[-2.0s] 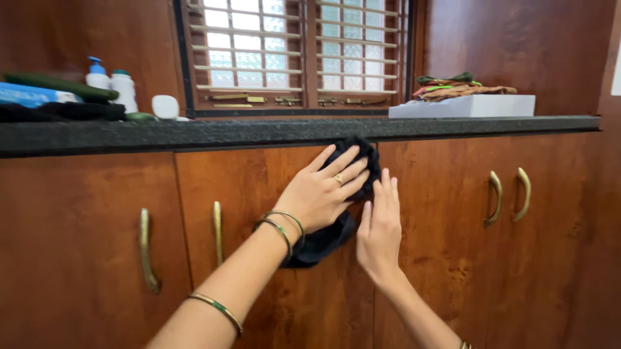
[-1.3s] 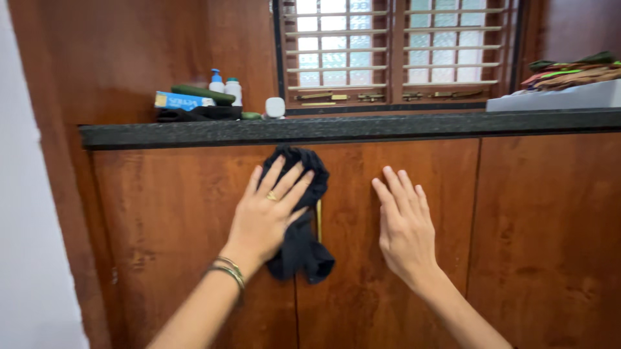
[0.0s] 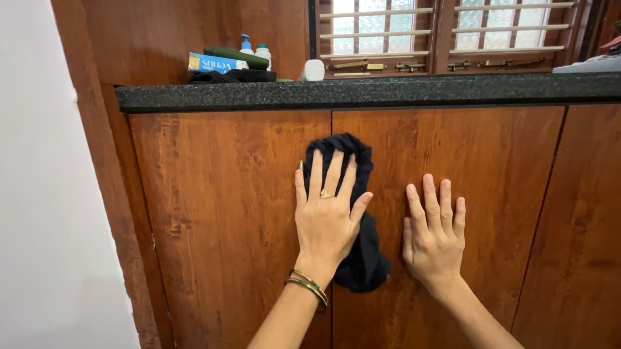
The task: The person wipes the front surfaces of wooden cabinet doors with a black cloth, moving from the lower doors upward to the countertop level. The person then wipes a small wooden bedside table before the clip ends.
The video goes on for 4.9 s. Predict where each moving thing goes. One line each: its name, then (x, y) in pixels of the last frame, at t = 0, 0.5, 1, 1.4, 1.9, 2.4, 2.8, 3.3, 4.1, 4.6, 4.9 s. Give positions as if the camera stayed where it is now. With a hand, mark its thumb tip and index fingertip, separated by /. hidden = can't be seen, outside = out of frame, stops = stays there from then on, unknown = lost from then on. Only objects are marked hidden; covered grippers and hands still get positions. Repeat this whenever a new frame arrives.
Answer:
black cloth: (347, 211) (347, 265) (354, 263) (357, 217) (356, 287) (398, 221) (414, 191) (449, 190) (478, 232) (473, 243) (422, 289)
left hand: (366, 198)/(349, 165) (360, 259)/(362, 221) (374, 245)/(371, 215) (386, 195)/(369, 161) (397, 284)/(379, 241) (450, 216)/(444, 164) (457, 174)/(464, 127) (513, 188)/(532, 136) (529, 229)/(540, 184) (506, 226)/(533, 190) (466, 283)/(465, 240)
right hand: (410, 216)/(412, 185) (407, 217)/(411, 186) (408, 219)/(412, 188) (407, 221)/(410, 190) (448, 222)/(470, 181) (487, 213)/(517, 174) (492, 210)/(526, 174) (547, 209)/(590, 183) (542, 244)/(567, 213) (527, 249)/(568, 216) (525, 250)/(567, 218)

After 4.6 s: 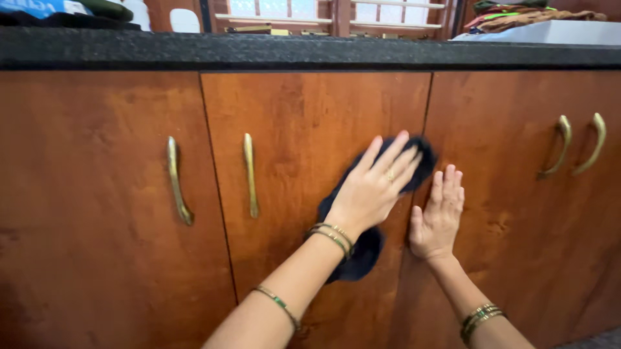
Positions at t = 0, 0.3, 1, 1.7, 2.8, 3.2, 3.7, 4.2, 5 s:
black cloth: (371, 207) (330, 258) (310, 210) (286, 251) (235, 297) (262, 309) (300, 230) (340, 301) (345, 322)
left hand: (396, 187)/(414, 151) (367, 244)/(363, 204) (336, 184)/(316, 149) (317, 223)/(284, 192) (262, 275)/(270, 241) (298, 298)/(309, 261) (326, 209)/(320, 169) (369, 280)/(391, 255) (372, 307)/(394, 286)
right hand: (413, 204)/(440, 171) (411, 205)/(439, 173) (393, 201)/(429, 182) (392, 201)/(427, 184) (392, 213)/(425, 195) (381, 247)/(401, 212) (385, 256)/(403, 223) (404, 249)/(420, 224) (420, 287)/(414, 245)

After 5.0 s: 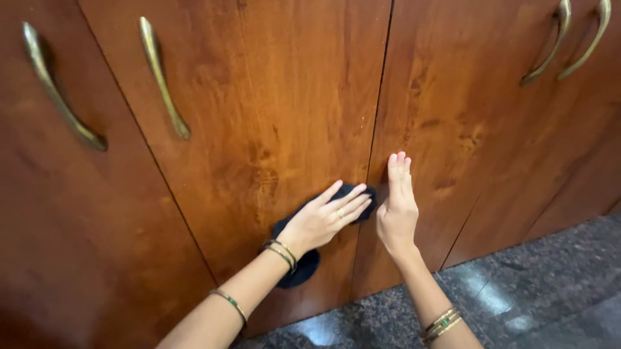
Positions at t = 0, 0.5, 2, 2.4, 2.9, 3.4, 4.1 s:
black cloth: (318, 231) (329, 217) (219, 253) (205, 205) (213, 289) (227, 266) (274, 201)
left hand: (346, 216)/(370, 195) (360, 198)/(383, 174) (242, 226)/(214, 198) (220, 175)/(176, 148) (237, 271)/(217, 242) (258, 257)/(275, 224) (301, 191)/(298, 149)
right hand: (396, 196)/(394, 153) (389, 220)/(396, 176) (301, 252)/(307, 227) (289, 260)/(292, 239) (297, 271)/(296, 253) (299, 273)/(298, 259) (326, 269)/(324, 256)

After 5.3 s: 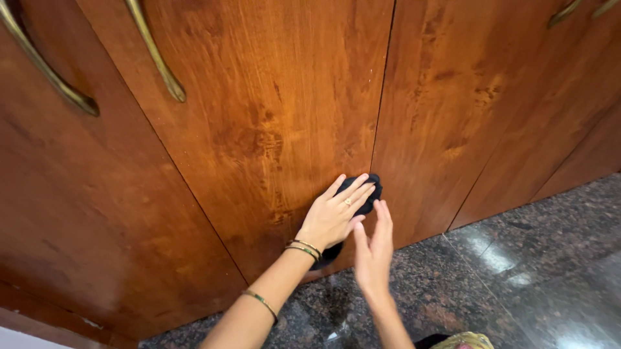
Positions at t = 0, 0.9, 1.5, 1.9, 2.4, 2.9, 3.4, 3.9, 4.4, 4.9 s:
black cloth: (342, 219) (346, 225) (324, 227) (294, 243) (296, 242) (333, 200) (348, 197) (329, 217) (326, 264) (330, 267)
left hand: (361, 218)/(371, 187) (228, 220)/(217, 188) (210, 219)/(217, 198) (201, 226)/(208, 201) (206, 223)/(213, 198) (234, 229)/(212, 198) (239, 230)/(216, 197) (238, 237)/(218, 198) stops
right hand: (360, 224)/(375, 203) (330, 223)/(357, 201) (282, 233)/(267, 212) (252, 249)/(223, 257) (256, 253)/(230, 252) (303, 204)/(309, 179) (317, 206)/(323, 180) (310, 212)/(343, 190) (367, 236)/(375, 246) (358, 237)/(379, 241)

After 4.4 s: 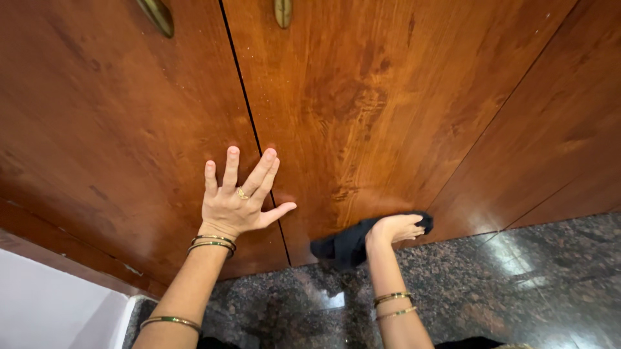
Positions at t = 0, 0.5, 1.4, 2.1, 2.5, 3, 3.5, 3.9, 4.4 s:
black cloth: (369, 238) (374, 242) (365, 208) (339, 211) (351, 239) (346, 255) (383, 246) (385, 215) (373, 224)
left hand: (290, 202)/(275, 155) (289, 200)/(274, 155) (277, 191)/(278, 163) (278, 221)/(287, 191) (273, 221)/(288, 191) (279, 225)/(284, 196) (281, 229)/(283, 200) (282, 225)/(283, 196) (284, 227)/(285, 195)
right hand: (421, 217)/(426, 227) (412, 216)/(433, 224) (331, 209)/(328, 189) (312, 216)/(312, 196) (324, 237)/(300, 227) (318, 260)/(290, 257) (365, 251)/(338, 248) (376, 206)/(430, 193) (397, 208)/(426, 214)

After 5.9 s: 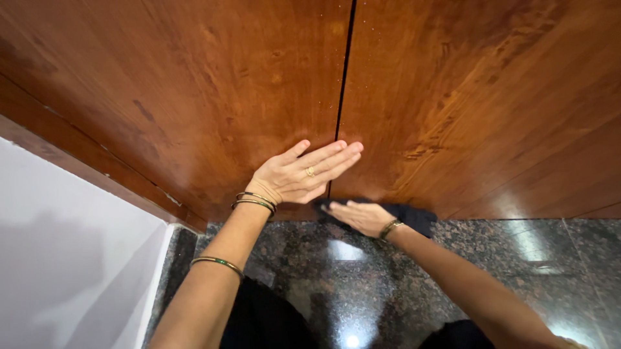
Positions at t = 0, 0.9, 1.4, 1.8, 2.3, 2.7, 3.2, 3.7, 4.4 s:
black cloth: (380, 215) (418, 212) (449, 226) (422, 210) (305, 216) (390, 219) (305, 218) (396, 180) (476, 230)
right hand: (347, 219)/(328, 206) (408, 217)/(384, 204) (417, 230)/(397, 211) (480, 196)/(493, 205) (345, 206)/(341, 203) (449, 191)/(437, 172) (348, 199)/(328, 180) (366, 188)/(400, 161) (444, 240)/(422, 225)

